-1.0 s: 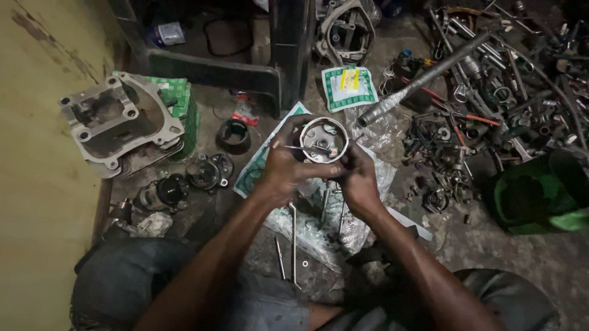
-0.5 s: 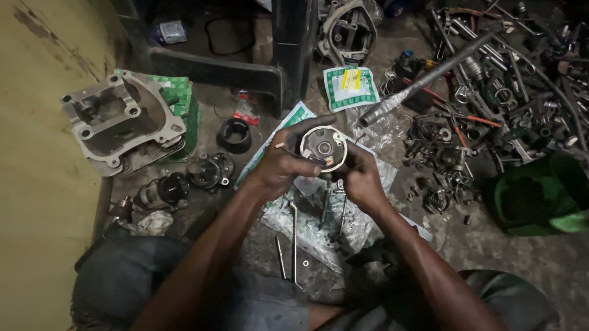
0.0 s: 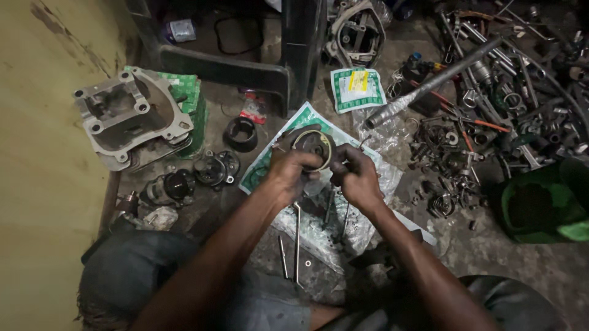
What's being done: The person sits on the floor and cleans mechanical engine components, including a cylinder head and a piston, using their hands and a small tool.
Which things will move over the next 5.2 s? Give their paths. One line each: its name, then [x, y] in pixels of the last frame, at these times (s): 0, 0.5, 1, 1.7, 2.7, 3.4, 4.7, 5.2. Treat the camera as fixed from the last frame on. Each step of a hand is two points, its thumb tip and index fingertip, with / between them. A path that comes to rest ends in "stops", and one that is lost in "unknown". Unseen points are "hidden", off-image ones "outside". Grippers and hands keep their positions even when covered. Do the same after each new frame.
round metal motor end cap: [312, 150] [307, 148] [316, 153] [313, 163] [275, 151] [278, 150] [282, 151] [280, 156]
left hand: [315, 163]/[312, 135] [308, 154]/[315, 140] [313, 165]/[321, 139] [319, 162]/[322, 156] [265, 142]/[277, 139] [269, 144]/[286, 135] [273, 145]/[288, 140] [273, 148]/[292, 148]
right hand: [333, 163]/[330, 159] [331, 160]/[328, 159] [348, 151]/[343, 149] [339, 158]/[336, 161] [320, 178]/[315, 172] [309, 180]/[317, 173] [321, 170]/[317, 159] [319, 168]/[314, 168]

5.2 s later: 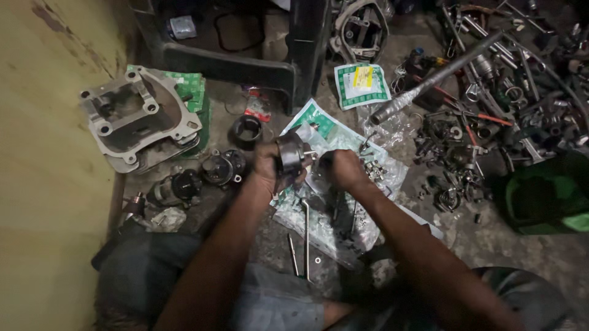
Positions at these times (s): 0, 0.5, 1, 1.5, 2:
round metal motor end cap: [289, 154] [306, 164] [305, 163] [316, 169] [310, 166]
left hand: [283, 146]/[301, 145] [298, 161]/[315, 153] [297, 163]/[312, 150] [318, 161]/[330, 163] [307, 163]/[322, 155]
right hand: [326, 165]/[321, 165] [340, 163]/[333, 160] [338, 167]/[331, 158] [337, 168]/[343, 145] [355, 162]/[354, 131]

